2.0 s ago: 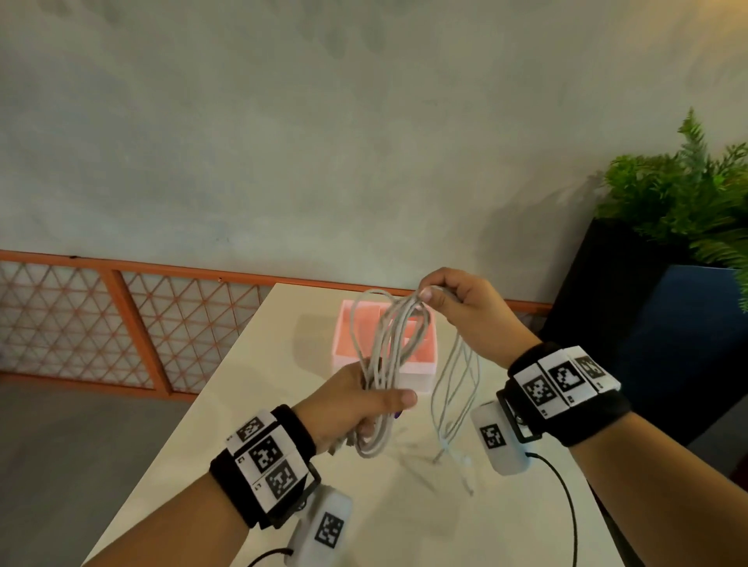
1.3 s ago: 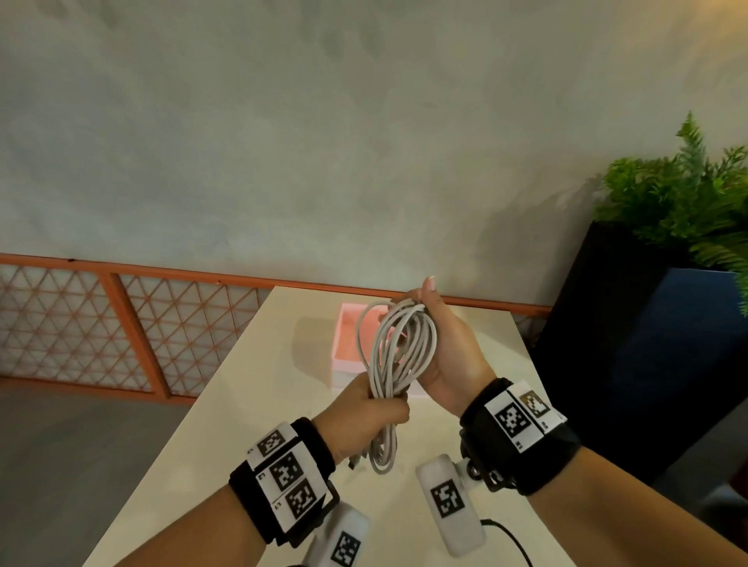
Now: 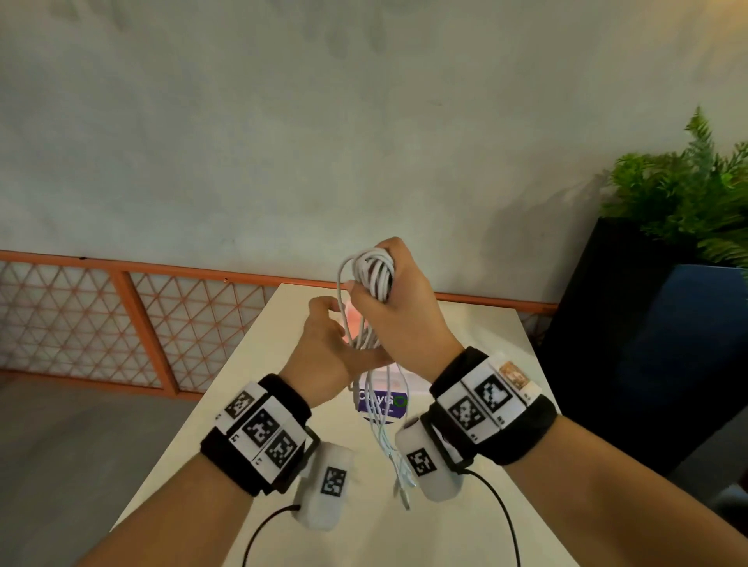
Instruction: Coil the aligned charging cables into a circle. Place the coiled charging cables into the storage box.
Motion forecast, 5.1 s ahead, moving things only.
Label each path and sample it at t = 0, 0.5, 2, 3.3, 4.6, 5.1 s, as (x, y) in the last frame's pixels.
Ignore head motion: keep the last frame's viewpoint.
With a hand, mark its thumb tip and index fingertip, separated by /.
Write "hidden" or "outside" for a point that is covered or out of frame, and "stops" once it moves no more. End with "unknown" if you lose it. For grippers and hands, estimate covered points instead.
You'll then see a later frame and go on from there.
bundle of white charging cables: (369, 316) (347, 331) (366, 419) (353, 435) (318, 413) (320, 416)
pink storage box with clear drawer: (372, 345) (372, 345) (372, 345) (372, 345) (381, 335) (383, 335)
left hand: (395, 347)/(352, 311) (378, 315)/(388, 323) (380, 422)/(375, 436) (357, 442)/(341, 434) (317, 418)/(300, 419) (319, 423)/(304, 425)
right hand: (350, 282)/(365, 266) (356, 378)/(361, 330) (396, 442)/(364, 357) (354, 460)/(354, 423) (399, 363)/(387, 377) (393, 370)/(386, 382)

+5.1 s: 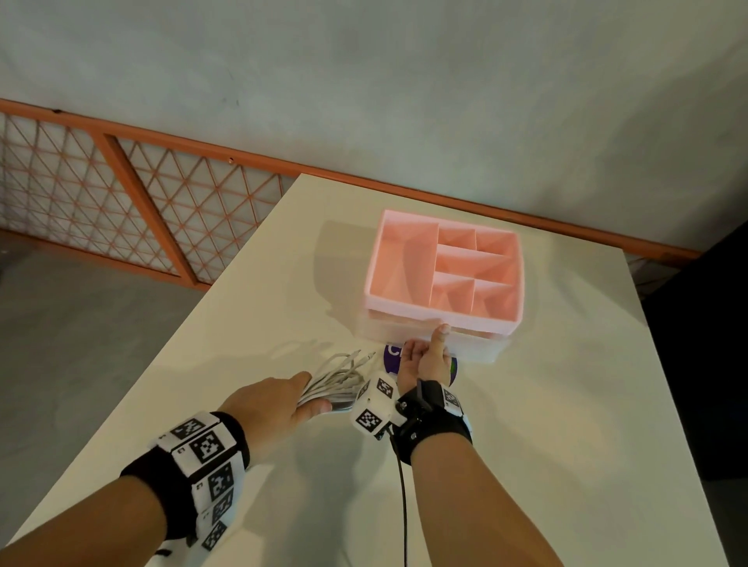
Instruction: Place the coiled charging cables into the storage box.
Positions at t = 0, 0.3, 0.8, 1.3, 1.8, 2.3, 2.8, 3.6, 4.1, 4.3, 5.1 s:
bundle of white charging cables: (332, 385) (337, 374) (387, 353) (443, 346) (426, 356) (430, 345) (424, 350) (430, 353) (429, 351) (430, 352) (435, 344)
left hand: (329, 398)/(309, 391) (336, 384)/(315, 381) (379, 376)/(362, 356) (422, 356)/(421, 324) (396, 383)/(381, 337) (388, 366)/(369, 353) (400, 351)/(413, 320) (406, 361)/(399, 341) (398, 379)/(392, 357) (395, 372)/(395, 367) (397, 348)/(397, 349)
right hand: (444, 325)/(431, 342) (438, 335)/(427, 345) (405, 382)/(441, 345) (462, 363)/(460, 340) (465, 378)/(461, 358) (477, 362)/(466, 341) (457, 366)/(456, 340) (457, 367)/(462, 329) (470, 401)/(462, 388) (474, 412)/(467, 398) (468, 387)/(470, 357)

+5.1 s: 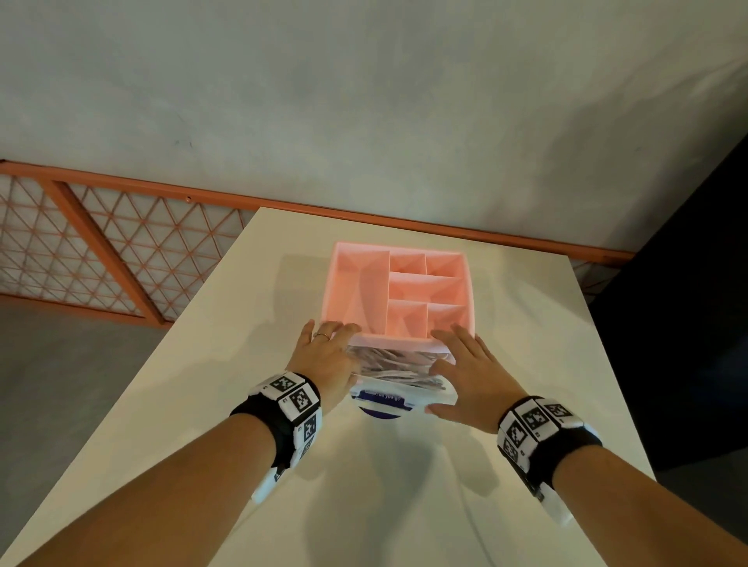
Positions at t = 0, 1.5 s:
left hand: (358, 374)/(359, 375) (342, 359)/(365, 332)
right hand: (429, 405)/(430, 375) (440, 369)/(437, 344)

